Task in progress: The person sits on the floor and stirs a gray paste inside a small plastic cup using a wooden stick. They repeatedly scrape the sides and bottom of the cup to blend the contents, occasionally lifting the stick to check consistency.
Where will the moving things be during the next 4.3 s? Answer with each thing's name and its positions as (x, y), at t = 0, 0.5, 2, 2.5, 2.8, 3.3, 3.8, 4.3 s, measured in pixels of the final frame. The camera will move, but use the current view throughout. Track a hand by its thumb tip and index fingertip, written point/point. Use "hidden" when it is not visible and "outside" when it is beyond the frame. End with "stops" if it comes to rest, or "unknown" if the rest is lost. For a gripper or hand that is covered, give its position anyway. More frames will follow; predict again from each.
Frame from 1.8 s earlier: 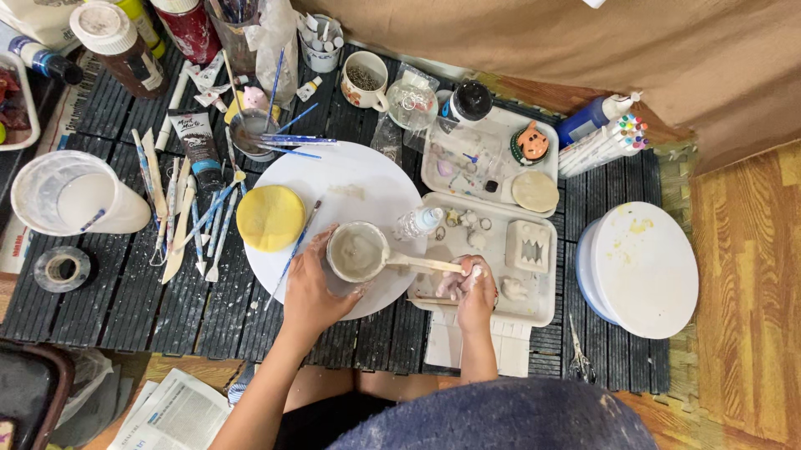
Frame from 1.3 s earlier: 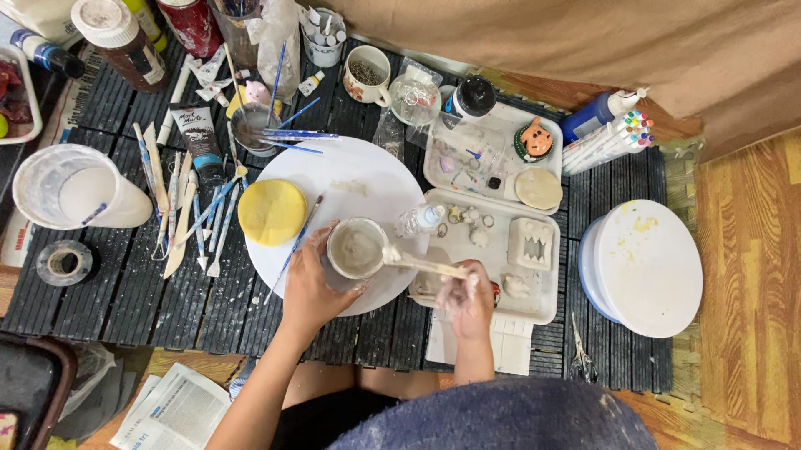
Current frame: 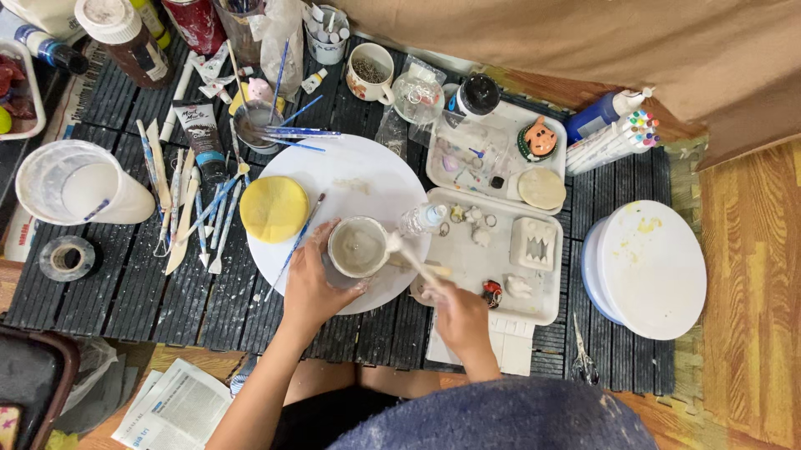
small plastic cup of gray paste: (358, 246) (357, 248) (358, 264) (355, 259) (351, 254) (352, 252) (355, 254) (359, 252)
wooden stirring stick: (418, 265) (395, 264) (409, 248) (418, 254) (423, 262) (422, 280) (413, 278) (418, 294)
left hand: (364, 285)/(331, 228) (366, 286)/(329, 224) (363, 293)/(334, 253) (366, 287)/(327, 246) (364, 284)/(326, 242) (364, 288)/(325, 229) (367, 285)/(317, 235) (374, 282)/(319, 233)
right hand: (435, 289)/(429, 278) (424, 295)/(421, 290) (452, 260)/(446, 256) (462, 274)/(459, 269) (459, 288)/(458, 283) (453, 306)/(455, 299) (433, 308)/(437, 302) (448, 324)/(449, 317)

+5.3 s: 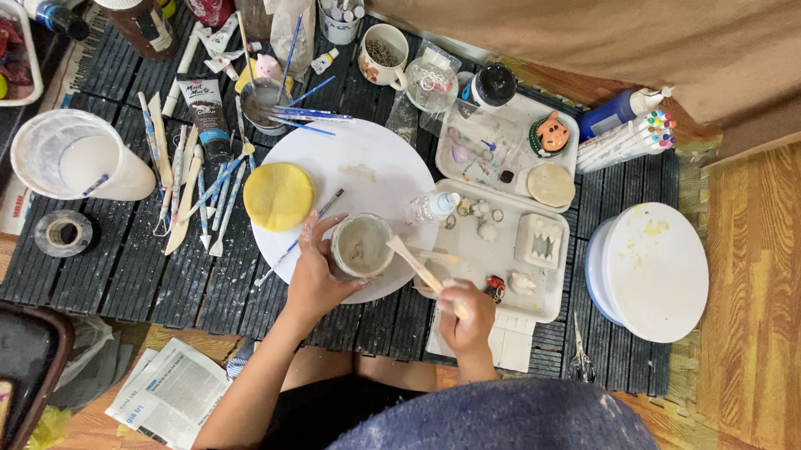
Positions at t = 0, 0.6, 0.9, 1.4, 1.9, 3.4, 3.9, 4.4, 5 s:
wooden stirring stick: (421, 269) (440, 251) (432, 262) (431, 280) (425, 267) (428, 275) (436, 276) (426, 254) (420, 283)
left hand: (370, 282)/(314, 212) (379, 274)/(314, 211) (378, 272)/(315, 213) (378, 274)/(313, 211) (377, 272)/(322, 215) (370, 279)/(336, 217) (371, 275)/(334, 222) (366, 282)/(342, 213) (369, 280)/(345, 218)
right hand: (447, 293)/(446, 290) (477, 270)/(470, 262) (467, 284)/(461, 275) (474, 301)/(470, 293) (464, 289)/(454, 278) (444, 296)/(446, 291) (471, 299)/(466, 290) (447, 262)/(450, 260) (443, 287)/(434, 287)

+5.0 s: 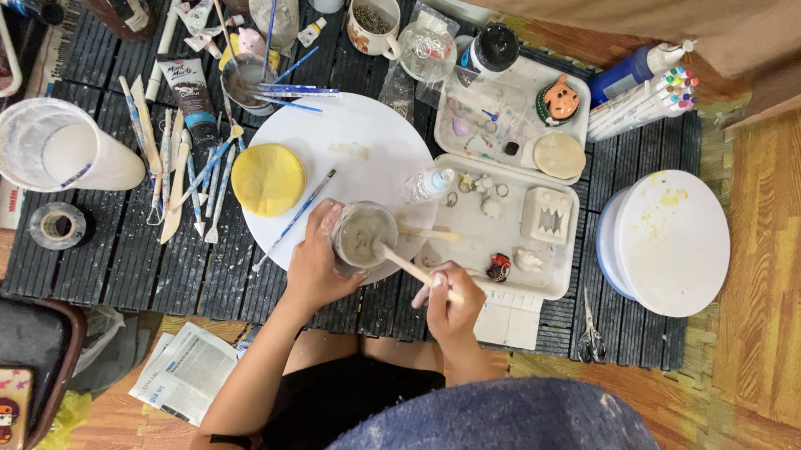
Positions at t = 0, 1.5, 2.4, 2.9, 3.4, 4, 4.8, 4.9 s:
wooden stirring stick: (417, 271) (407, 256) (376, 241) (381, 245) (388, 242) (385, 225) (383, 238) (406, 225)
left hand: (365, 268)/(335, 206) (373, 266)/(316, 200) stops
right hand: (441, 275)/(432, 274) (422, 269)/(426, 265) (382, 244)/(387, 239) (394, 242)/(393, 245) (398, 233)/(390, 237) (397, 226)/(390, 222) (402, 233)/(391, 232) (412, 223)/(402, 222)

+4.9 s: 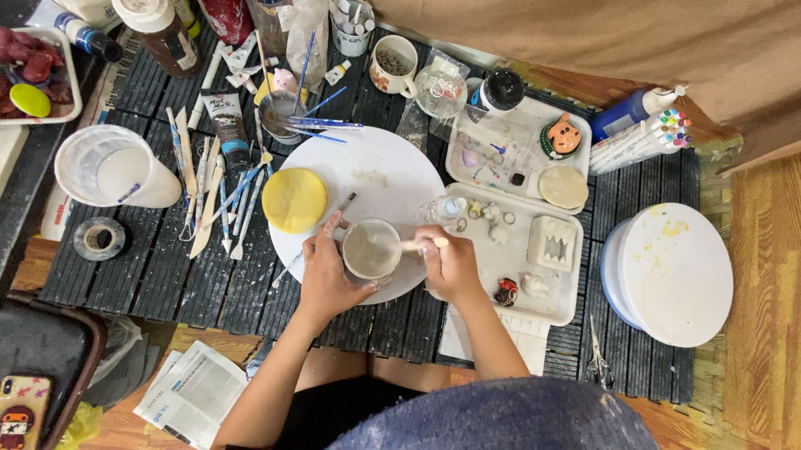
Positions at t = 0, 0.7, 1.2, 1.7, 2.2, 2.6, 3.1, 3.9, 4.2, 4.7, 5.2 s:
wooden stirring stick: (418, 245) (393, 251) (391, 256) (405, 257) (399, 251) (398, 261) (396, 261) (404, 244) (409, 248) stops
right hand: (424, 242)/(415, 242) (403, 244)/(395, 246) (401, 252)/(394, 249) (419, 252)/(411, 249) (412, 253)/(406, 249) (408, 258)/(404, 254) (404, 253)/(399, 254) (411, 243)/(404, 245) (420, 245)/(407, 246) (415, 240)/(403, 245) (411, 242)/(402, 246)

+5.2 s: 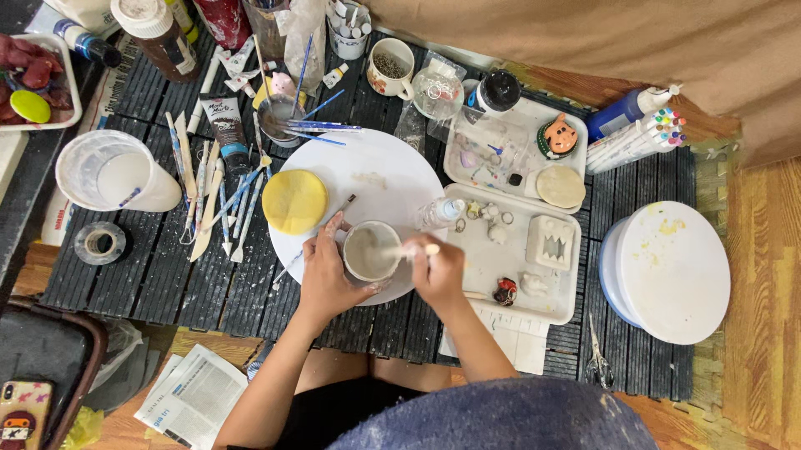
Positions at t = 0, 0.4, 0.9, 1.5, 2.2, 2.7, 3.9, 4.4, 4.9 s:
wooden stirring stick: (407, 251) (394, 246) (429, 256) (406, 270) (405, 266) (401, 266) (401, 251) (402, 253) (398, 264)
right hand: (412, 243)/(403, 247) (401, 243)/(395, 244) (456, 253)/(444, 250) (433, 293)/(429, 280) (432, 291)/(435, 288) (433, 292)/(431, 285) (416, 257)/(413, 254) (419, 251)/(413, 250) (413, 255)/(409, 262)

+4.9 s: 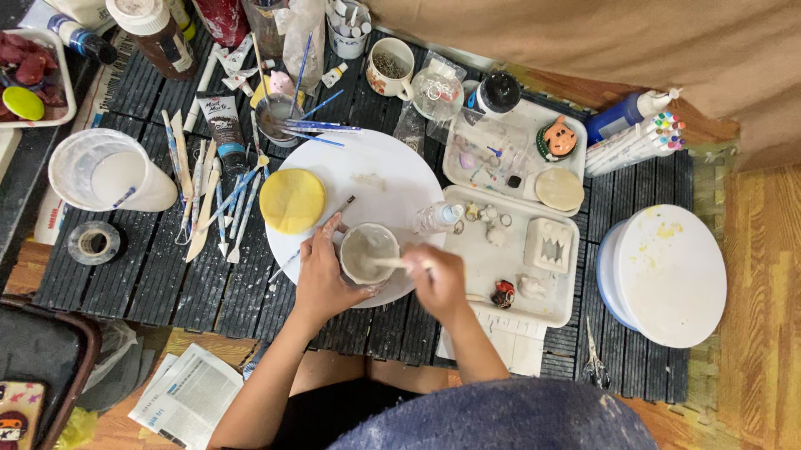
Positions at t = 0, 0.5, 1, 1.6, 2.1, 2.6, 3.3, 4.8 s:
small plastic cup of gray paste: (369, 254) (368, 252) (369, 251) (367, 250) (365, 249) (367, 229) (383, 161) (380, 168)
wooden stirring stick: (397, 262) (389, 263) (419, 257) (400, 266) (397, 270) (408, 191) stops
flat wooden sculpting tool: (438, 258) (438, 258) (438, 258) (438, 258) (438, 258) (438, 258) (443, 259) (380, 246)
thin blue paintbrush: (312, 240) (312, 240) (312, 240) (312, 240) (312, 240) (312, 240) hidden (219, 249)
left hand: (382, 284)/(337, 213) (377, 286)/(336, 214) (377, 284)/(334, 214) (380, 282)/(335, 212) (379, 280)/(337, 211) (381, 264)/(333, 201) (384, 208)/(348, 133) (203, 293)/(182, 282)
right hand: (411, 253)/(407, 260) (403, 253)/(398, 256) (451, 270)/(446, 267) (419, 273)/(409, 270) (410, 276)/(407, 271) (464, 278)/(481, 263) (471, 283)/(473, 273) (405, 255)/(401, 248)

